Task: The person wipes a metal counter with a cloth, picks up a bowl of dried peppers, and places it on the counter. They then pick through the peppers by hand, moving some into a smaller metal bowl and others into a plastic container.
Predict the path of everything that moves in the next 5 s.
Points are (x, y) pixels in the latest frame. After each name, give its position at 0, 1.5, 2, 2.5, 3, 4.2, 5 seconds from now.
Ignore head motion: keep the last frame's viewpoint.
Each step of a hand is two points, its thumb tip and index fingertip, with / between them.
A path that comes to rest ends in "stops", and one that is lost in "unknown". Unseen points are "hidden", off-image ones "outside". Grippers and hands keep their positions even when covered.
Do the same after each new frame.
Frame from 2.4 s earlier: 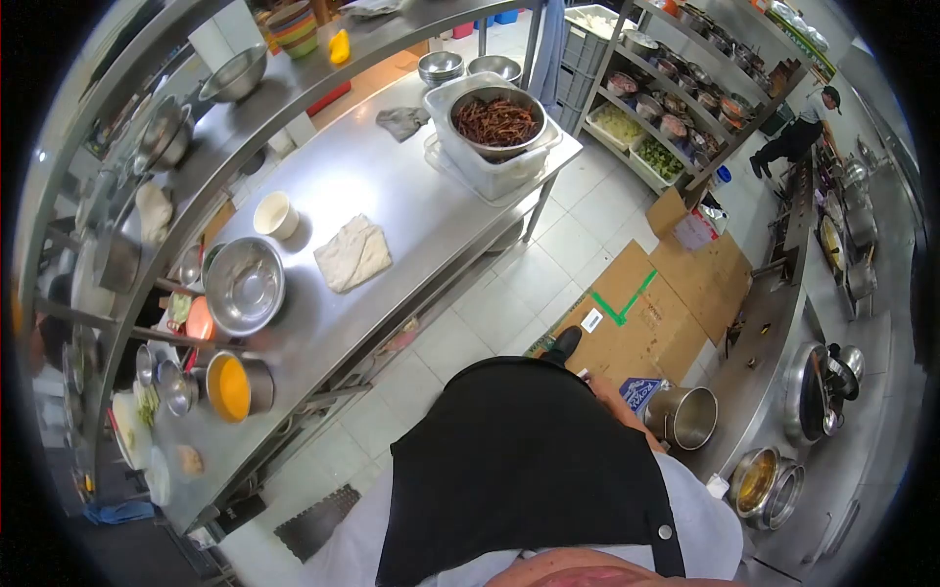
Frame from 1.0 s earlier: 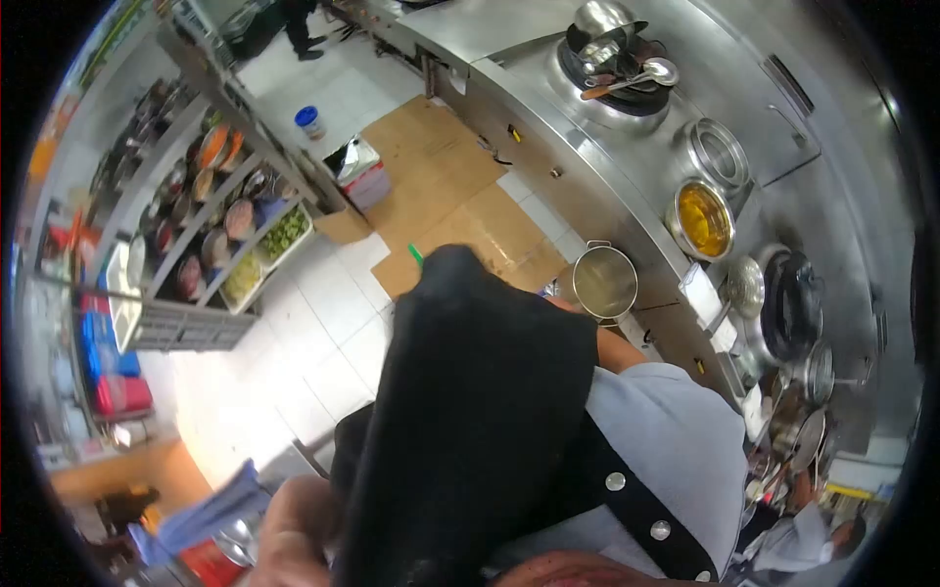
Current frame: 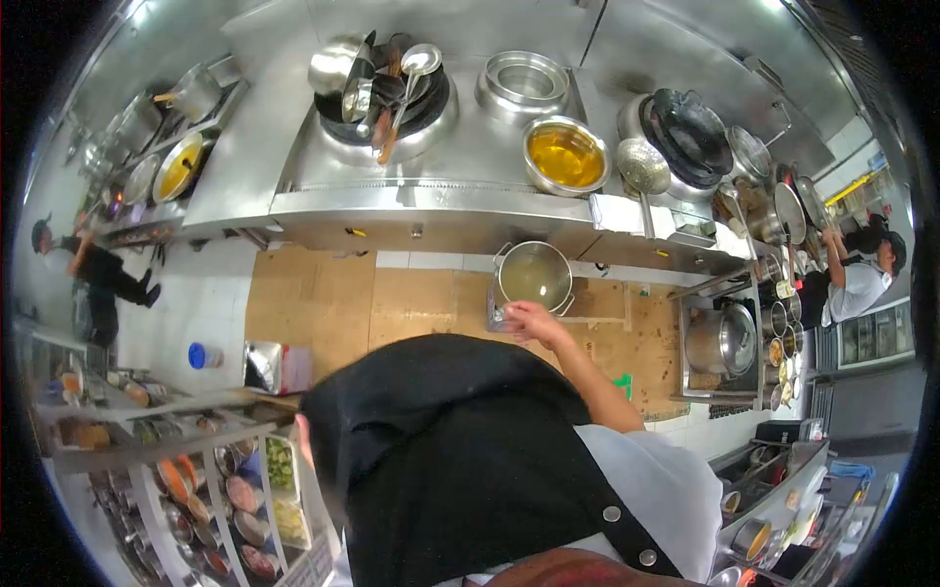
left hand: (289, 395)/(309, 390) (430, 411)/(441, 388) (717, 581)/(744, 568) unknown
right hand: (508, 312)/(503, 313) (512, 515)/(512, 522) outside/(604, 581) outside outside outside outside

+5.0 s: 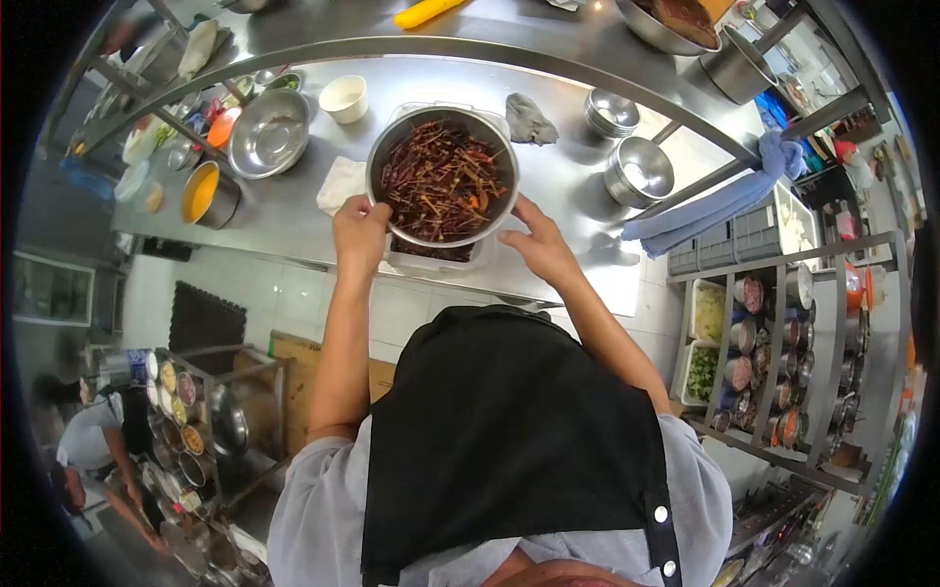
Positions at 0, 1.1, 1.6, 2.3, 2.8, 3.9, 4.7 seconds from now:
metal bowl of dried chili peppers: (442, 179) (559, 237) stops
handful of dried chili peppers: hidden hidden (586, 239) (552, 276) (548, 256) (566, 267) (530, 264)
left hand: (386, 210)/(386, 214) (530, 261)/(521, 258) (588, 252)/(578, 241) (553, 273)/(552, 270) (548, 248)/(548, 247) (567, 271)/(565, 268) (518, 249)/(522, 250)
right hand: (504, 229)/(508, 194) (585, 240)/(580, 238) (594, 235)/(591, 238) (567, 230)/(561, 228) (571, 218)/(569, 217) (575, 251)/(579, 260) (568, 215)/(565, 214)

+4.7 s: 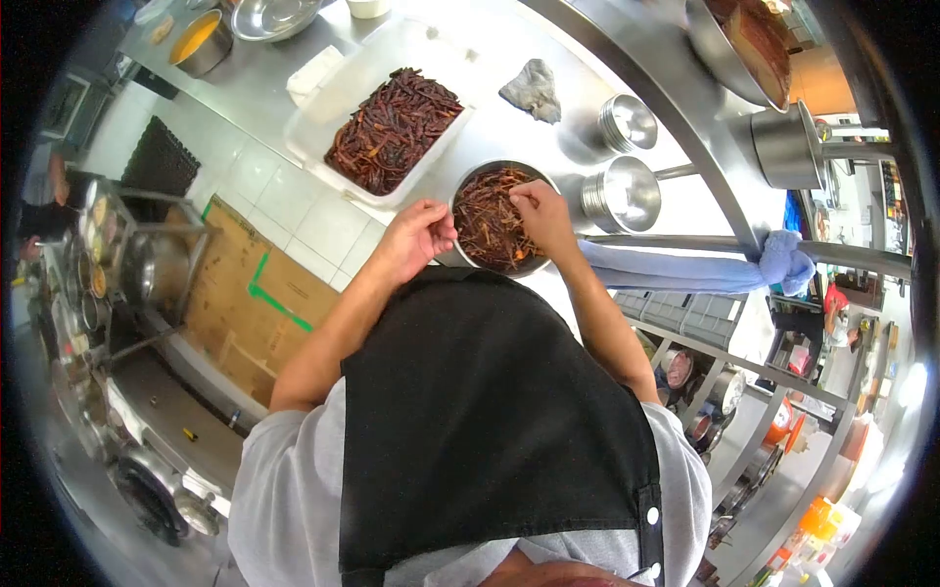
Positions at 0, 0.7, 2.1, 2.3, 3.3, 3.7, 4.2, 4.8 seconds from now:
handful of dried chili peppers: (445, 229) (462, 259) (527, 212) (528, 212) (528, 208) (537, 214) (534, 219) (524, 202)
left hand: (439, 207)/(444, 210) (466, 249)/(462, 249) (529, 210)/(529, 211) (528, 208)/(527, 208) (531, 204)/(530, 204) (537, 221)/(536, 220) (539, 222)/(539, 223) (524, 198)/(525, 199)
right hand: (517, 197)/(515, 195) (511, 214)/(509, 205) (540, 208)/(536, 214) (540, 209)/(537, 217) (542, 210)/(537, 212) (549, 209)/(545, 214) (548, 205)/(547, 219) (545, 212)/(538, 201)

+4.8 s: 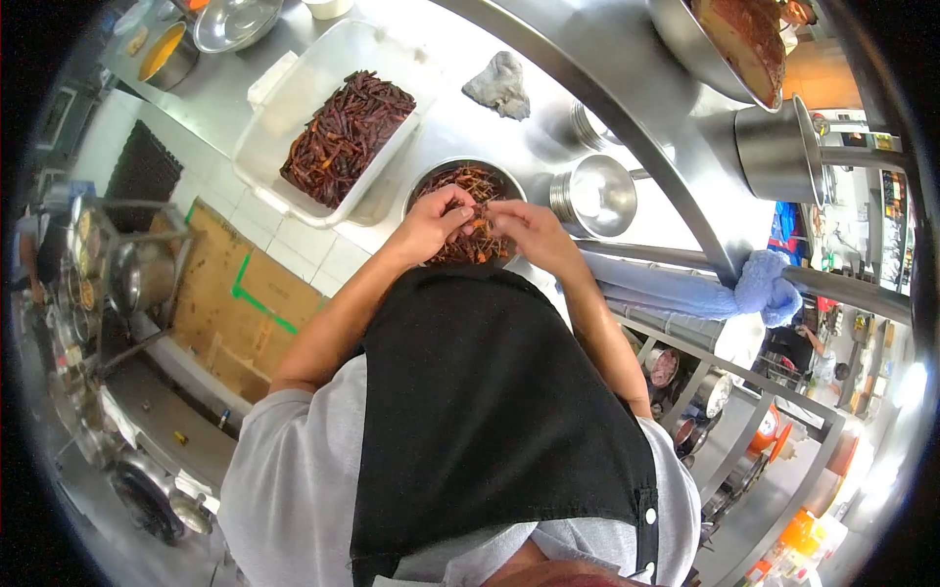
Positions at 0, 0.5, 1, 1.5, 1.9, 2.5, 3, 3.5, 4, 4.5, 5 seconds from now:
handful of dried chili peppers: (473, 214) (464, 229) (459, 233) (466, 223) (469, 234) (407, 209) (326, 155) hidden hidden hidden hidden
left hand: (471, 210)/(473, 211) (466, 207)/(473, 214) (463, 203)/(472, 208) (476, 220)/(478, 221) (471, 236)/(472, 239) (404, 182)/(413, 183) (336, 146)/(326, 144) (456, 212)/(453, 191) (477, 213)/(478, 207) (465, 215)/(471, 208) (478, 218)/(479, 221)
right hand: (496, 224)/(491, 211) (493, 226)/(490, 222) (483, 227)/(476, 219) (495, 228)/(499, 228) (487, 241)/(487, 241) (510, 202)/(508, 197) (487, 198)/(478, 186) (500, 209)/(500, 203) (490, 226)/(492, 226) stops

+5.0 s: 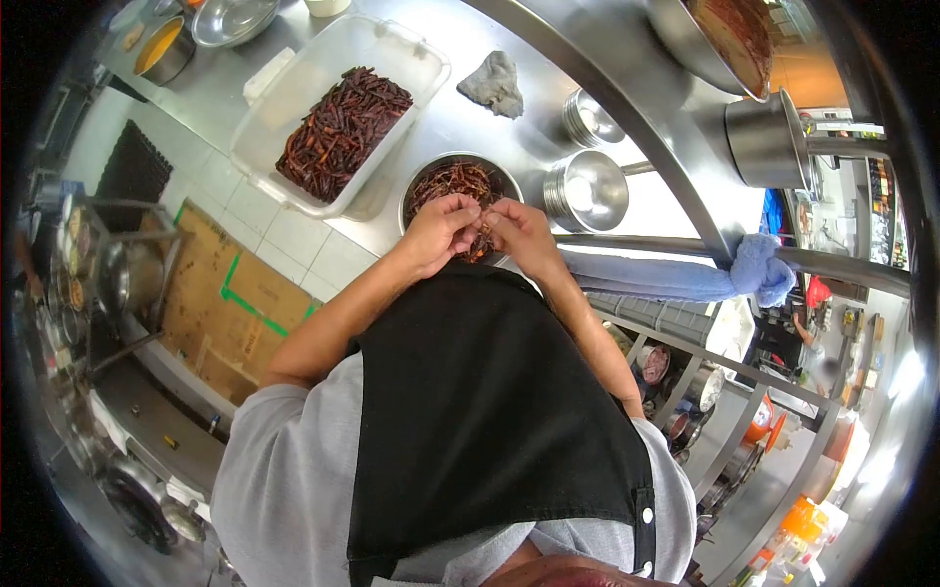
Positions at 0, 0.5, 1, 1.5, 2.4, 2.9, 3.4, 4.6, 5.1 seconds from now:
handful of dried chili peppers: (476, 219) (455, 221) (472, 217) (433, 229) (457, 216) (462, 217) (466, 213) (423, 219) (444, 215)
left hand: (478, 209)/(479, 212) (463, 207)/(464, 208) (472, 218)/(472, 219) (435, 224)/(442, 225) (458, 194)/(463, 205) (466, 203)/(467, 206) (467, 198)/(470, 203) (429, 204)/(440, 197) (450, 202)/(457, 199)
right hand: (487, 219)/(486, 222) (493, 209)/(490, 212) (485, 211)/(481, 209) (488, 214)/(491, 206) (495, 213)/(495, 204) (489, 215)/(488, 208) (483, 219)/(485, 219) (485, 177)/(491, 178) (498, 190)/(498, 191)

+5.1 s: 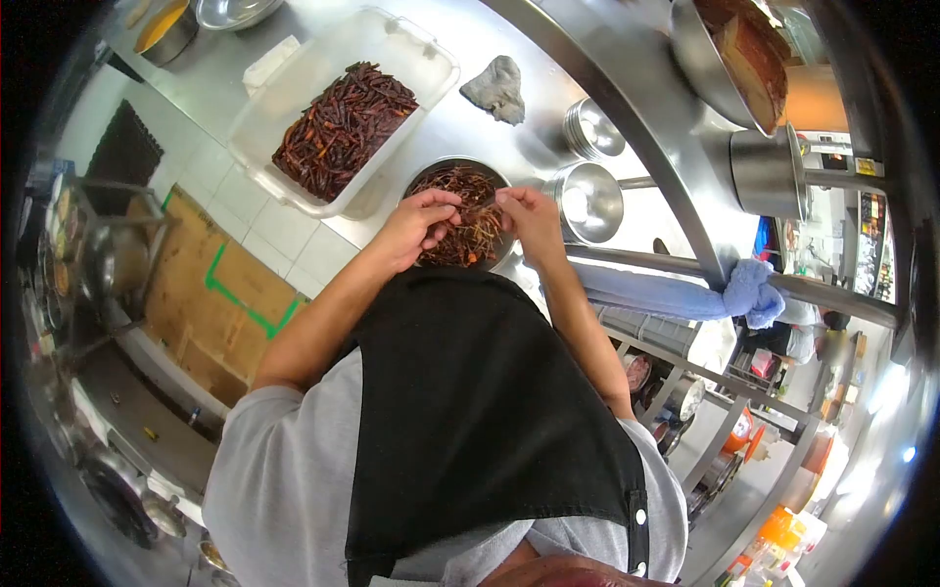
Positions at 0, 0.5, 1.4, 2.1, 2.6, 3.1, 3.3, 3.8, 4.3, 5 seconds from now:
handful of dried chili peppers: (444, 220) (466, 234) (438, 226) (467, 241) (478, 285) (469, 313) (465, 286) (449, 232) (326, 123) hidden
left hand: (451, 208)/(457, 205) (471, 237)/(470, 240) (446, 205)/(446, 211) (470, 235)/(468, 241) (483, 265)/(485, 270) (471, 285)/(473, 290) (472, 262)/(474, 265) (458, 206)/(459, 217) (337, 120)/(334, 126) (365, 191)/(364, 183)
right hand: (499, 199)/(498, 200) (479, 229)/(480, 234) (477, 208)/(481, 208) (493, 251)/(491, 251) (491, 291)/(491, 287) (496, 322)/(491, 322) (480, 284)/(480, 294) (459, 240)/(462, 239) (574, 205)/(576, 205) (567, 207)/(573, 215)

